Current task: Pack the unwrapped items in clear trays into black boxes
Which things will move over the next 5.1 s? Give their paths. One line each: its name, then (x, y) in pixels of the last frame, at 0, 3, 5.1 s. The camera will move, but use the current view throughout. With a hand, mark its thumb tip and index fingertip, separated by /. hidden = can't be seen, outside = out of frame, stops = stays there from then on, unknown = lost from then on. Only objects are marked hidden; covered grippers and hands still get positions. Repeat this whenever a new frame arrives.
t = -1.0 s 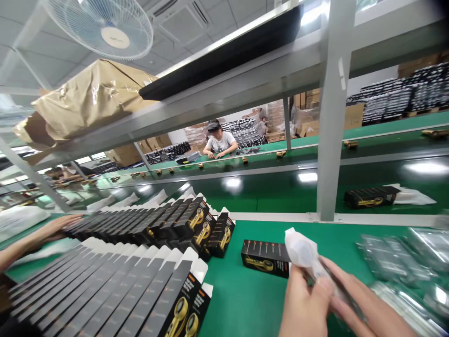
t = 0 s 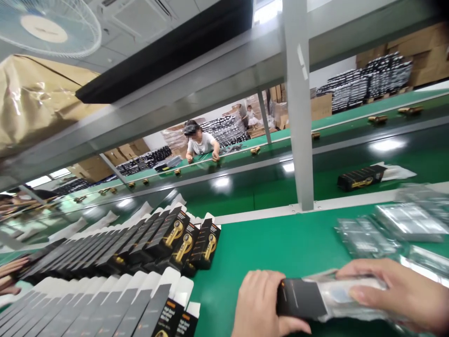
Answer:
white-wrapped handheld fan: (340, 295) (351, 314) (281, 184)
clear plastic tray: (351, 296) (358, 316) hidden
black product box: (298, 299) (312, 313) (266, 180)
left hand: (315, 336)/(284, 281) outside/(291, 290) (262, 188)/(256, 181)
right hand: (346, 284)/(339, 289) (344, 300)/(332, 304) unknown

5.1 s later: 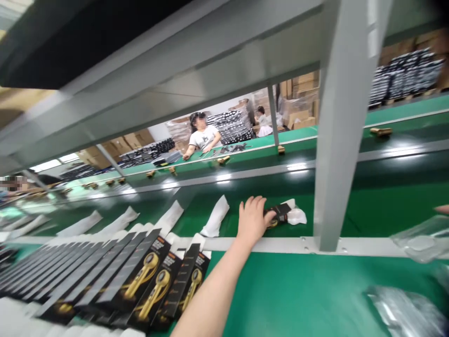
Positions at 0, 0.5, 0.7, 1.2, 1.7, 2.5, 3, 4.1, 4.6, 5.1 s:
white-wrapped handheld fan: (295, 214) (445, 307) stops
black product box: (276, 215) (281, 228) stops
white-wrapped handheld fan: (216, 217) (227, 219) (231, 220) (244, 290) (261, 328) outside outside outside outside outside
clear plastic tray: hidden (307, 301) (306, 304) (316, 314) (321, 315) outside outside outside (386, 329) outside

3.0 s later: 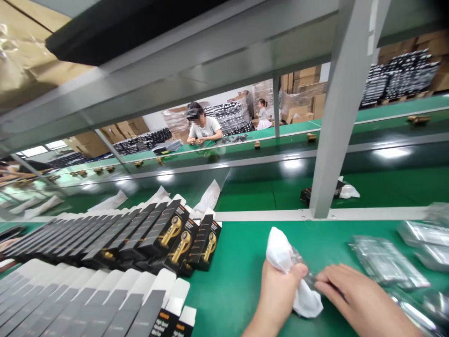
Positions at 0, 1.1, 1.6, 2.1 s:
white-wrapped handheld fan: (293, 272) (300, 280) (310, 280) (293, 273)
clear plastic tray: (309, 273) (307, 268) (357, 252) (348, 269)
left hand: (304, 268)/(300, 262) (319, 279)/(309, 267) (311, 261)/(308, 258) (297, 266)/(289, 252)
right hand: (315, 285)/(316, 293) (308, 264)/(311, 281) (368, 232)/(358, 230) (348, 267)/(339, 246)

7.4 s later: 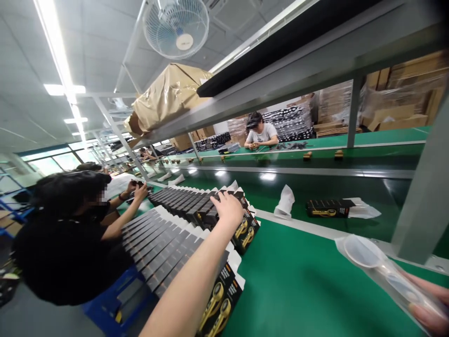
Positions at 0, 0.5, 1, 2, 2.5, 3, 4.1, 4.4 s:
white-wrapped handheld fan: hidden hidden hidden (315, 178) (324, 187) stops
black product box: (228, 201) (345, 218) (412, 325) (296, 182) (303, 192) stops
white-wrapped handheld fan: (284, 202) (284, 202) (284, 202) (284, 202) (317, 210) (320, 212) (324, 267) (330, 269)
clear plastic tray: hidden hidden hidden hidden hidden outside (402, 271) (338, 278)
left hand: (245, 208)/(233, 196) (344, 238)/(324, 214) outside/(383, 297) (287, 190)/(281, 181) (327, 195)/(315, 195) (338, 206)/(334, 201) (313, 242)/(312, 238) (337, 261)/(326, 250)

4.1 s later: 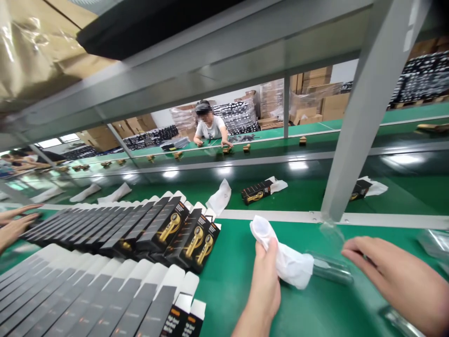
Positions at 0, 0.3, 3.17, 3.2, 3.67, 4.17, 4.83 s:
white-wrapped handheld fan: (282, 255) (287, 257) (256, 181) (256, 180) (267, 186) stops
clear plastic tray: (335, 239) (296, 267) hidden hidden hidden hidden hidden
black product box: hidden hidden (243, 182) (244, 182) (246, 192) stops
white-wrapped handheld fan: (219, 198) (219, 198) (219, 198) (219, 198) (285, 192) (291, 231) (300, 285)
left hand: (272, 237)/(269, 231) (294, 252)/(282, 239) (237, 189)/(232, 183) (239, 188)/(234, 182) (280, 202)/(274, 200) (275, 217)/(273, 220) (298, 258)/(286, 245)
right hand: (336, 262)/(340, 261) (306, 285)/(296, 285) unknown

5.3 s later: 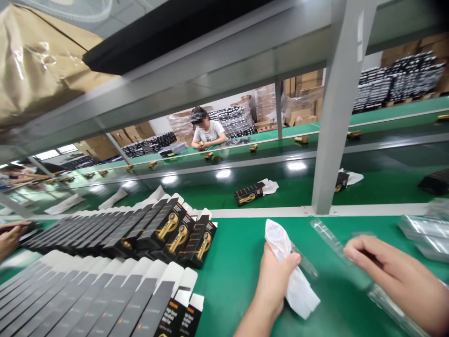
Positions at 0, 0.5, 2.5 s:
white-wrapped handheld fan: (290, 269) (280, 248) hidden
clear plastic tray: (340, 253) (290, 260) hidden
black product box: (200, 241) (200, 241) (316, 303)
left hand: (296, 257)/(284, 243) (275, 243)/(276, 236) outside/(302, 280)
right hand: (347, 257)/(348, 262) (301, 279)/(293, 274) unknown

